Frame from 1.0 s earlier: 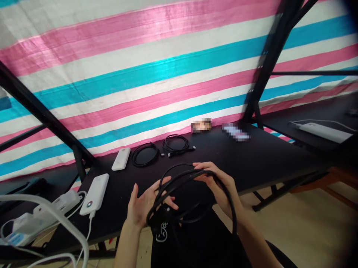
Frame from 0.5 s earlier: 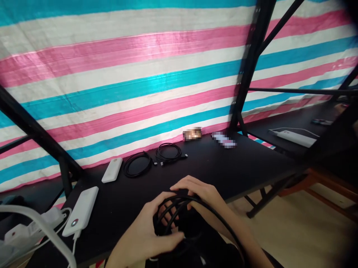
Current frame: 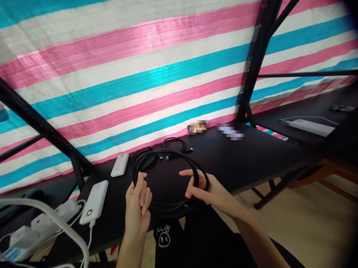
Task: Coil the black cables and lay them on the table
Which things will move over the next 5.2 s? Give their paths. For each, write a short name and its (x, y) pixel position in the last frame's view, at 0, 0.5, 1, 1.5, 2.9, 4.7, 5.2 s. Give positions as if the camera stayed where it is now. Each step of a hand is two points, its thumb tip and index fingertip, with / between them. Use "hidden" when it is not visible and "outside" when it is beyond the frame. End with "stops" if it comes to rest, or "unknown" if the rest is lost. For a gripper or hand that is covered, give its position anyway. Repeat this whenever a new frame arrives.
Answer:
black cable with silver plugs: (170, 180) (185, 178) (178, 178) (173, 204) (165, 197) (169, 201) (184, 222)
left hand: (144, 172)/(148, 177) (173, 187)/(170, 186) (166, 185)/(173, 190) (165, 193)/(162, 206) unknown
right hand: (189, 182)/(181, 176) (205, 170)/(208, 195) (200, 169)/(204, 191) (178, 189)/(181, 201) (189, 172)/(178, 173) (193, 176)/(191, 176) (185, 191)/(176, 188)

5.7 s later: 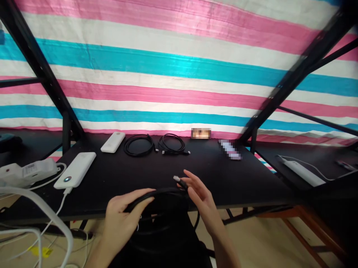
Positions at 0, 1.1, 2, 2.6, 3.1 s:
black cable with silver plugs: (164, 214) (162, 210) (165, 194) (171, 193) (174, 193)
left hand: (151, 195)/(155, 193) (165, 190)/(158, 187) (140, 180)/(146, 180) (153, 176)/(152, 198) (165, 193)/(169, 178)
right hand: (186, 185)/(183, 172) (171, 193)/(166, 196) (195, 179)/(183, 180) (179, 183)/(190, 199) (188, 184)/(184, 201)

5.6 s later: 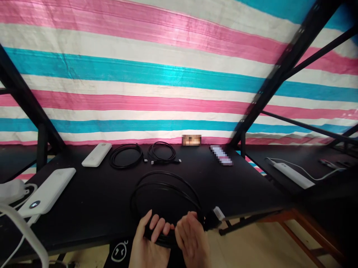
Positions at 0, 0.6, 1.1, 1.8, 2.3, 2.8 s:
black cable with silver plugs: (167, 206) (160, 178) (166, 139) (162, 149) stops
left hand: (155, 213)/(151, 225) (150, 182)/(147, 204) (164, 154)/(162, 154) (153, 165)/(154, 170) (150, 160)/(152, 167) (157, 148)/(151, 147)
right hand: (189, 212)/(192, 240) (171, 185)/(166, 194) (174, 145)/(171, 153) (170, 147)/(172, 157) (172, 148)/(179, 149) (171, 148)/(174, 148)

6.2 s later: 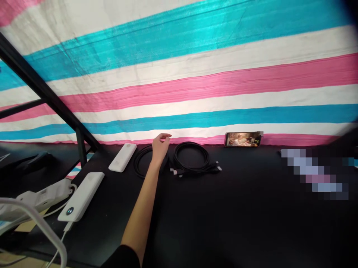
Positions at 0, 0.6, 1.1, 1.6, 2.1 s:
left hand: (168, 138)/(172, 136) (164, 130)/(167, 128) (149, 125)/(152, 123) (144, 125)/(148, 122) (140, 123)/(143, 121)

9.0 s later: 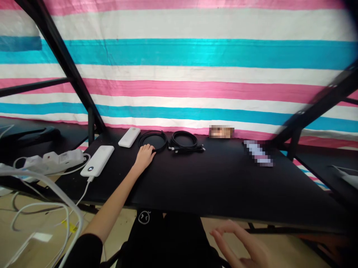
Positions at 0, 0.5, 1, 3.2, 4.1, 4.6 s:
black cable with silver plugs: (153, 141) (140, 176) (173, 201) (179, 220) (160, 196) (167, 203)
left hand: (156, 153)/(155, 150) (151, 183)/(150, 183) (175, 227)/(180, 226) (106, 209)/(106, 223) (109, 180)/(109, 193) (109, 186)/(111, 196)

